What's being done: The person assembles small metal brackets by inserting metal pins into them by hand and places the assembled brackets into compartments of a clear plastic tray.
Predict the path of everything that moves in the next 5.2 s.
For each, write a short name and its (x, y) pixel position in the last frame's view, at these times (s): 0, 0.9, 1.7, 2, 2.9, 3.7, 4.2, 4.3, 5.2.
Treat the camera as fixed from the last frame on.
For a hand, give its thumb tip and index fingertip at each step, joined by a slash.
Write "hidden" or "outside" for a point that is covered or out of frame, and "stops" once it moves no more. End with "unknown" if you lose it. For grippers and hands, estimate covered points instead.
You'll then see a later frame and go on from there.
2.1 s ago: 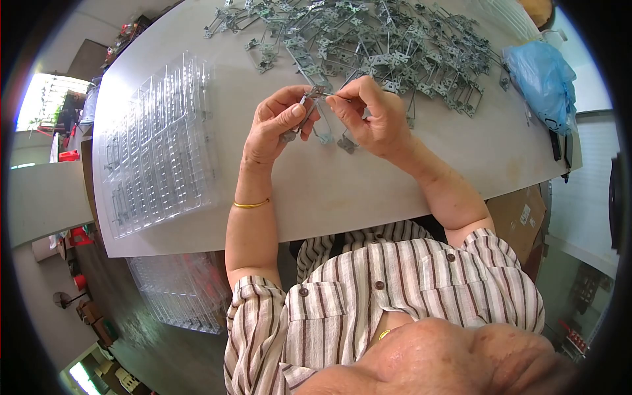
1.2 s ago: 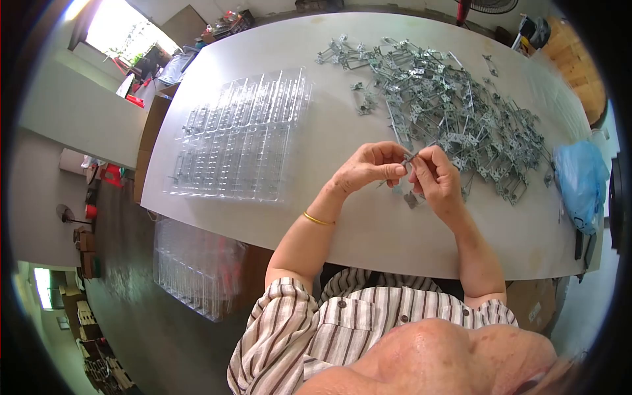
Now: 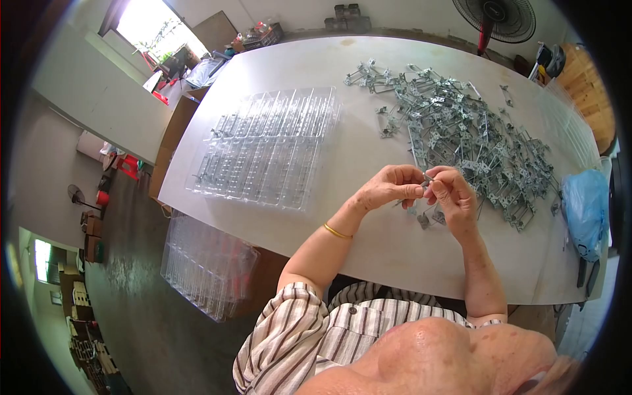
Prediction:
metal bracket with two rods: (423, 184) (424, 172) (408, 169) (409, 181) (422, 175) (420, 175) (410, 178) (411, 178) (417, 180)
thin metal pin: hidden hidden hidden hidden hidden (440, 177) (429, 172) (429, 172) hidden
left hand: (423, 189)/(427, 185) (397, 152)/(424, 161) (400, 159)/(414, 150) (411, 162)/(423, 172) (425, 180)/(426, 178) (425, 177)/(428, 182) (414, 162)/(423, 174) (416, 165)/(423, 176) (422, 187)/(420, 186)
right hand: (436, 184)/(434, 183) (457, 165)/(451, 167) (442, 170)/(438, 173) (436, 179)/(432, 181) (432, 182)/(431, 176) (448, 171)/(445, 172) (433, 180)/(431, 178) stops

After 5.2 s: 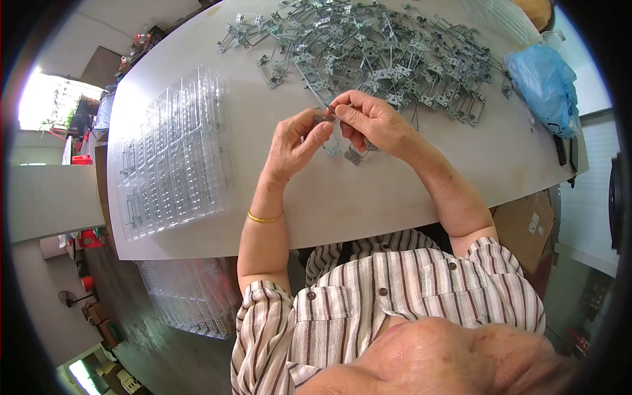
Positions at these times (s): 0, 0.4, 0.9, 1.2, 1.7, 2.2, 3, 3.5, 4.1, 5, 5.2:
metal bracket with two rods: (322, 118) (332, 125) (307, 121) (320, 119) (320, 116) (321, 114) (327, 91) (332, 115) (319, 116) (126, 194) (137, 195)
thin metal pin: hidden hidden (330, 107) hidden hidden hidden hidden hidden hidden (283, 262) (283, 263)
left hand: (329, 126)/(330, 123) (341, 133)/(342, 128) (301, 103)/(322, 111) (316, 112)/(328, 118) (330, 119)/(318, 98) (332, 124)/(321, 107) (309, 109)/(302, 102) (321, 110)/(326, 119) (311, 102)/(311, 108) (134, 212)/(135, 215) (139, 209)/(140, 211)
right hand: (339, 107)/(334, 115) (342, 109)/(346, 115) (340, 114)/(341, 111) (337, 121)/(339, 121) (347, 119)/(349, 125) (347, 96)/(346, 101) (351, 101)/(358, 95) (341, 115)/(343, 109) (337, 114)/(338, 108) (292, 258)/(288, 254) (292, 261)/(287, 257)

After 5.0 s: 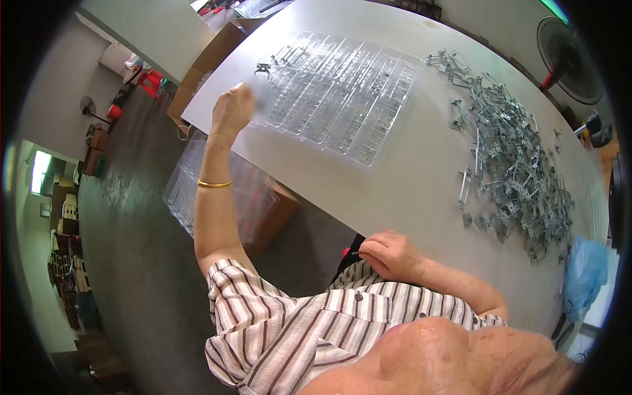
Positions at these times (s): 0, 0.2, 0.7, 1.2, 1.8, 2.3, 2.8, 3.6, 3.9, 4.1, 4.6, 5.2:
metal bracket with two rods: (259, 75) (267, 86) (254, 85) hidden hidden hidden hidden hidden hidden hidden hidden hidden
metal bracket with two rods: (465, 188) (465, 188) (465, 188) (465, 188) (464, 187) (478, 176) (504, 198) (490, 199) (489, 196) (488, 199) (481, 204) (483, 193)
thin metal pin: (355, 254) (356, 255) (348, 258) (384, 255) (426, 260) (483, 222) (525, 186) (512, 194) stops
left hand: (252, 95)/(248, 98) (257, 97)/(255, 100) (261, 97)/(256, 99) (353, 88)/(346, 88) (472, 184)/(455, 182) (487, 173)/(479, 175) (508, 188)/(509, 187) (496, 194)/(501, 184) (494, 197)/(498, 184) (492, 204)/(497, 188) (484, 215)/(492, 197) (487, 188)/(493, 182)
right hand: (366, 257)/(367, 251) (364, 259)/(365, 253) (357, 260)/(358, 256) (392, 261)/(395, 256) (433, 269)/(434, 266) (509, 197)/(508, 196) (523, 195)/(526, 193) (513, 203)/(517, 201) (512, 202)/(515, 199) (512, 201)/(510, 197) (502, 203)/(500, 203) (510, 199)/(508, 196)

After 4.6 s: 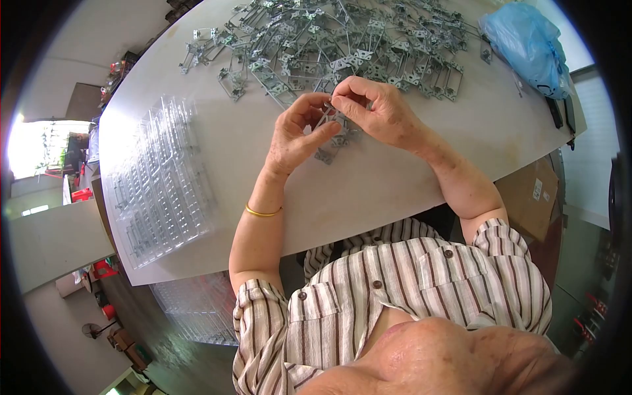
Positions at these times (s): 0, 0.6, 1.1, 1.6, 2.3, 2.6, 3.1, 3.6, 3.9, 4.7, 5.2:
metal bracket with two rods: (327, 120) (309, 118) (310, 123) (322, 117) (334, 131) (320, 133) (313, 126) (315, 133) (311, 133) (282, 111) (309, 119)
thin metal pin: (334, 85) (333, 86) (324, 95) hidden hidden hidden (323, 105) (322, 113) (320, 113) hidden hidden
left hand: (338, 127)/(332, 101) (304, 113)/(312, 93) (305, 121)/(309, 96) (325, 131)/(324, 102) (336, 150)/(335, 120) (320, 137)/(323, 107) (302, 128)/(313, 103) (318, 139)/(320, 105) (317, 137)/(313, 101) (300, 125)/(280, 94) (281, 107)/(299, 120)
right hand: (338, 102)/(340, 101) (341, 90)/(337, 89) (336, 99)/(332, 96) (338, 100)/(331, 95) (334, 107)/(341, 109) (343, 85)/(345, 86) (335, 107)/(340, 100) (328, 119)/(335, 112) (328, 117)/(337, 113) (332, 96)/(334, 97) (332, 100)/(340, 95)

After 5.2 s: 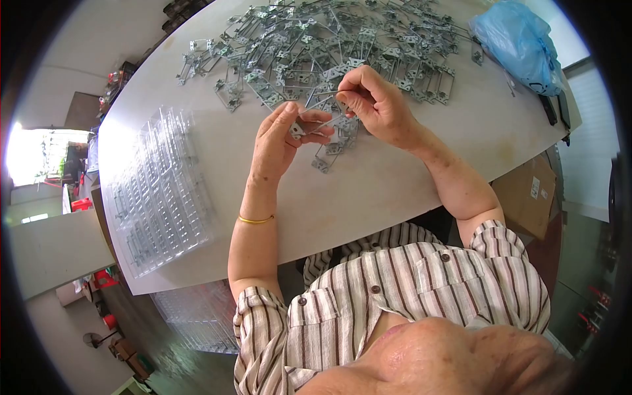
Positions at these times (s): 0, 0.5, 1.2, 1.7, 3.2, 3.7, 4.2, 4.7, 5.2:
metal bracket with two rods: (314, 118) (311, 114) (314, 112) (310, 120) (308, 118) (322, 132) (303, 118) (306, 118) (311, 122)
thin metal pin: hidden hidden (333, 92) (327, 96) hidden hidden (326, 105) stops
left hand: (290, 103)/(307, 116) (294, 112)/(302, 129) (307, 122)/(315, 128) (315, 125)/(316, 120) (303, 121)/(312, 120) (315, 134)/(320, 139) (293, 117)/(301, 120) (298, 119)/(309, 118) (308, 127)/(313, 127)
right hand: (340, 96)/(348, 91) (347, 87)/(353, 82) (344, 94)/(353, 95) (338, 102)/(332, 100) (336, 98)/(334, 95) (340, 94)/(340, 105) (333, 110)/(333, 112) stops

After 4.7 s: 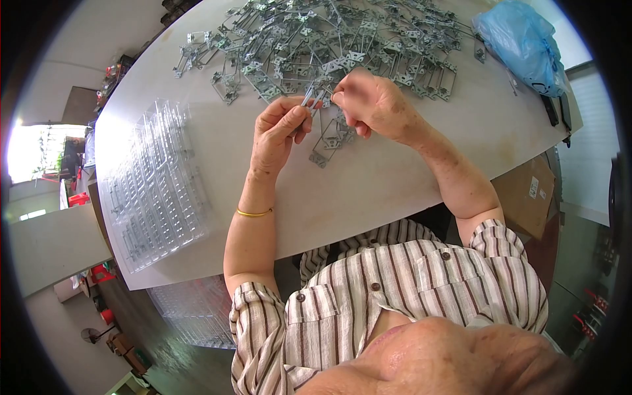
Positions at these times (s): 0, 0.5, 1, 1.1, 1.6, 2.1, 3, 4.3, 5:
metal bracket with two rods: (308, 106) (313, 110) (314, 106) (319, 107) (291, 112) (284, 107) (305, 125) (317, 116) (326, 136)
thin metal pin: (329, 97) (328, 96) (340, 69) (334, 73) hidden hidden (321, 104) hidden hidden
left hand: (299, 107)/(311, 106) (310, 116)/(316, 115) (303, 110)/(314, 112) (306, 111)/(318, 114) (290, 116)/(304, 86) (272, 102)/(287, 80) (304, 114)/(316, 107) (321, 126)/(320, 116) (333, 144)/(330, 129)
right hand: (337, 97)/(336, 103) (336, 98)/(337, 105) (345, 80)/(342, 80) (343, 85)/(337, 83) (343, 81)/(344, 85) (334, 91)/(333, 97) (331, 110)/(334, 109) (329, 109)/(328, 109) (331, 105)/(339, 107)

